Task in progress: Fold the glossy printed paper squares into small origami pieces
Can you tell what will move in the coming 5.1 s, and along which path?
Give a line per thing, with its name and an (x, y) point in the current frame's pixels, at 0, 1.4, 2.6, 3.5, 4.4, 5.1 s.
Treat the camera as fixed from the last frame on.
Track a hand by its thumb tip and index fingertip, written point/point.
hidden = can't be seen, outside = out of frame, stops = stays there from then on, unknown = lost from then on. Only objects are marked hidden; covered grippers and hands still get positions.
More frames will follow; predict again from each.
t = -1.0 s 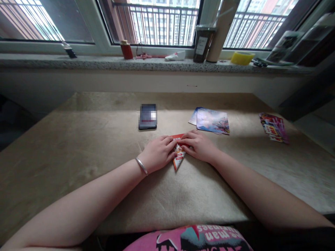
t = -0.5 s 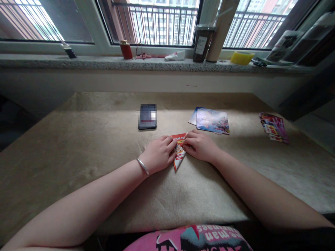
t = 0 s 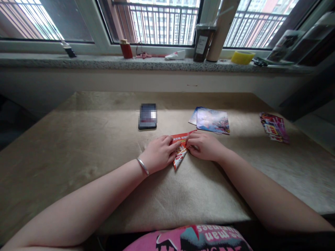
red and blue printed paper square: (180, 148) (183, 143) (185, 141) stops
left hand: (178, 153)/(182, 143) (181, 155)/(189, 149) (182, 154)/(190, 149) (182, 155)/(189, 150) (182, 155)/(190, 150) (184, 165)/(192, 156)
right hand: (190, 147)/(188, 150) (193, 149)/(192, 152) (196, 145)/(194, 147) (198, 136)/(196, 136) (203, 131)/(200, 132) (193, 143)/(190, 144)

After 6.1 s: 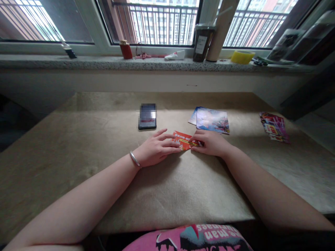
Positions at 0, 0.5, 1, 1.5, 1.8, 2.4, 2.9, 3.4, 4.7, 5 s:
red and blue printed paper square: (184, 141) (182, 141) (182, 139) (179, 139) (179, 137) (179, 136) (179, 138) (178, 138) stops
left hand: (170, 150)/(183, 151) (172, 151)/(180, 151) (170, 149)/(177, 149) (168, 147)/(175, 146) (171, 149)/(180, 148) (173, 151)/(182, 147) (171, 151)/(180, 148) (169, 150)/(175, 148) (160, 150)/(167, 150) (156, 149)/(166, 150)
right hand: (192, 148)/(190, 144) (191, 148)/(190, 146) (190, 149)/(187, 142) (188, 147)/(185, 147) (186, 146)/(181, 149) (185, 147)/(181, 148) (185, 147)/(181, 149) stops

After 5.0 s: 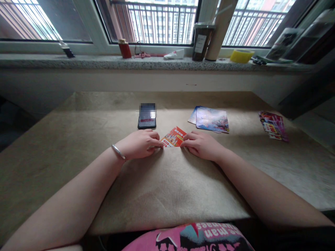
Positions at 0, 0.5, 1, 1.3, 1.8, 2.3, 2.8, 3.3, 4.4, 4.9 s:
left hand: (154, 148)/(164, 148) (151, 146)/(161, 149) (148, 146)/(156, 150) (146, 146)/(154, 150) (158, 147)/(164, 146) (162, 148)/(170, 147) (155, 146)/(161, 152) (152, 145)/(156, 152) (165, 146)/(167, 139) (164, 146)/(168, 135)
right hand: (187, 146)/(181, 147) (187, 146)/(182, 147) (187, 146)/(181, 147) (187, 146)/(182, 148) (185, 146)/(180, 147) (183, 146)/(177, 147) (197, 146)/(191, 149) (205, 145)/(200, 150) (196, 141)/(192, 138) (192, 146)/(189, 141)

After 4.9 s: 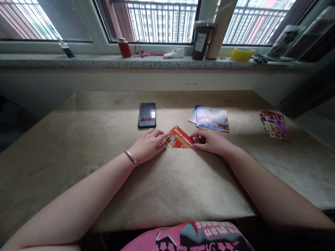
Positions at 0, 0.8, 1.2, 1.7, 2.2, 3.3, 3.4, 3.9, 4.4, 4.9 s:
red and blue printed paper square: (178, 139) (175, 132) (176, 140) (175, 141) (174, 141) (175, 142) (178, 139) (181, 142) (179, 143) (177, 143)
left hand: (165, 145)/(170, 134) (160, 137)/(166, 125) (163, 138)/(164, 137) (164, 139)/(164, 139) (168, 142)/(168, 142) (167, 147)/(170, 148) (167, 147)/(169, 148) (162, 145)/(164, 146) (159, 145)/(161, 144) (158, 142)/(163, 141)
right hand: (193, 145)/(190, 140) (193, 135)/(191, 135) (191, 143)/(190, 144) (186, 146)/(184, 145) (176, 152)/(176, 148) (180, 138)/(183, 142) (184, 134)/(188, 137) (196, 131)/(199, 134) (197, 138)/(197, 132) (198, 145)/(185, 142)

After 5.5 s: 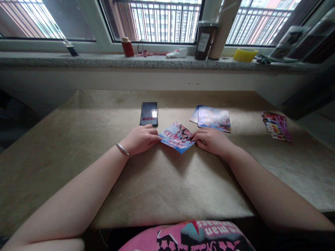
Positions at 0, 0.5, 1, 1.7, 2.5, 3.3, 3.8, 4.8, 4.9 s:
left hand: (159, 141)/(162, 140) (163, 136)/(158, 137) (157, 137)/(159, 134) (161, 136)/(162, 135) (168, 151)/(171, 148) (175, 158)/(171, 151) (172, 147)/(168, 149) (168, 141)/(164, 142) (168, 141)/(163, 142)
right hand: (197, 141)/(192, 143) (191, 136)/(192, 138) (195, 136)/(190, 133) (195, 137)/(194, 137) (189, 149)/(187, 149) (187, 147)/(186, 149) (187, 147)/(186, 148) (184, 145)/(178, 144) (184, 145)/(178, 145)

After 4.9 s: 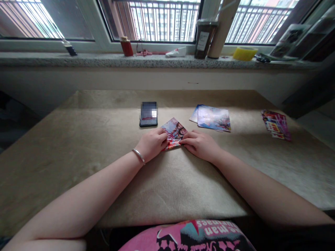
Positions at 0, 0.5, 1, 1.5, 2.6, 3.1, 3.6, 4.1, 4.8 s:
left hand: (169, 140)/(164, 142) (171, 145)/(170, 145) (171, 146)/(169, 145) (170, 145)/(168, 145) (175, 150)/(177, 141) (175, 150)/(178, 141) (178, 156)/(181, 143) (177, 158)/(182, 144) (174, 157)/(180, 145)

